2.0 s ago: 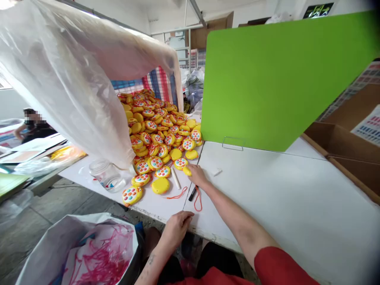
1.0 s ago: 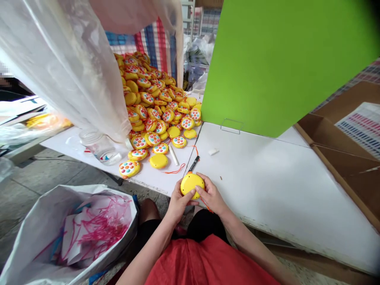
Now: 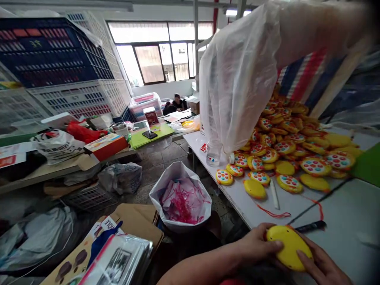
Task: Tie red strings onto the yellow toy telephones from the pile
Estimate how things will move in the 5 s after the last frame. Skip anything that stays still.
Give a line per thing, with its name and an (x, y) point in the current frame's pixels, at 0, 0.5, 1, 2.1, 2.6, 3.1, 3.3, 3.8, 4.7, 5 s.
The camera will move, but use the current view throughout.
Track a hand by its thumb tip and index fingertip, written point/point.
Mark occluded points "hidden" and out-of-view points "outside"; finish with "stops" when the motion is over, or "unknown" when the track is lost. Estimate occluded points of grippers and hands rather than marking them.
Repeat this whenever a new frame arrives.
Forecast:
yellow toy telephone with red string: (289, 247) (294, 201) (301, 195) stops
yellow toy telephone with red string: (224, 177) (224, 177) (224, 177) (263, 210) (276, 231) (280, 232) stops
left hand: (287, 252)/(279, 228) (246, 200)/(248, 196) (244, 191)/(252, 178) (263, 221)/(260, 200) (273, 218)/(269, 208) (287, 251)/(272, 207) (289, 258)/(273, 207) (277, 228)/(271, 210) (271, 222)/(270, 208) (272, 223)/(268, 207)
right hand: (297, 248)/(293, 231) (303, 199)/(306, 195) (291, 204)/(290, 195) (276, 212)/(269, 201) (295, 229)/(280, 216) (291, 235)/(286, 218) (288, 235)/(285, 220) (295, 236)/(281, 217) (276, 246)/(283, 216) (275, 242)/(283, 216)

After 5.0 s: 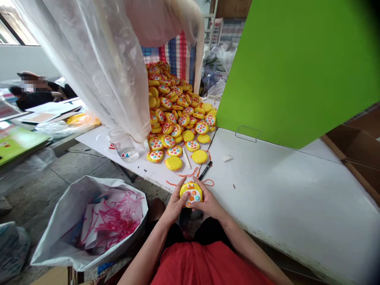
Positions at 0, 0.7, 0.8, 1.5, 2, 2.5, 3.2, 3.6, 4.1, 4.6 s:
yellow toy telephone with red string: (191, 195) (197, 191) (193, 189) (191, 192) (200, 191) (284, 183) (289, 179) stops
yellow toy telephone with red string: (173, 163) (173, 163) (173, 163) (173, 163) (173, 163) (176, 162) (184, 170) stops
yellow toy telephone with red string: (156, 156) (156, 156) (156, 156) (156, 156) (156, 156) (156, 156) (156, 156) (156, 157) (197, 184) (200, 192)
left hand: (186, 191)/(184, 177) (196, 191)/(192, 190) (190, 185)/(189, 191) (185, 186)/(189, 184) (195, 188)/(195, 178) (176, 169)/(174, 158) (180, 172)/(177, 161) (161, 161)/(157, 155) (199, 198)/(187, 174) (200, 197)/(194, 176)
right hand: (191, 203)/(193, 178) (207, 182)/(196, 190) (206, 184)/(195, 187) (196, 205)/(195, 186) (203, 195)/(204, 179) (274, 189)/(282, 186) (205, 190)/(201, 187) (204, 190)/(200, 188) (202, 187)/(203, 172) (203, 192)/(200, 181)

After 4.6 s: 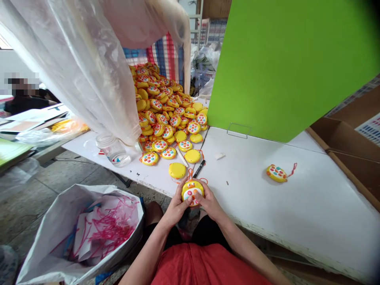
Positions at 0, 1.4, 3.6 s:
left hand: (193, 197)/(186, 177) (198, 196)/(190, 182) (104, 232)/(114, 212)
right hand: (196, 191)/(193, 181) (204, 188)/(189, 196) unknown

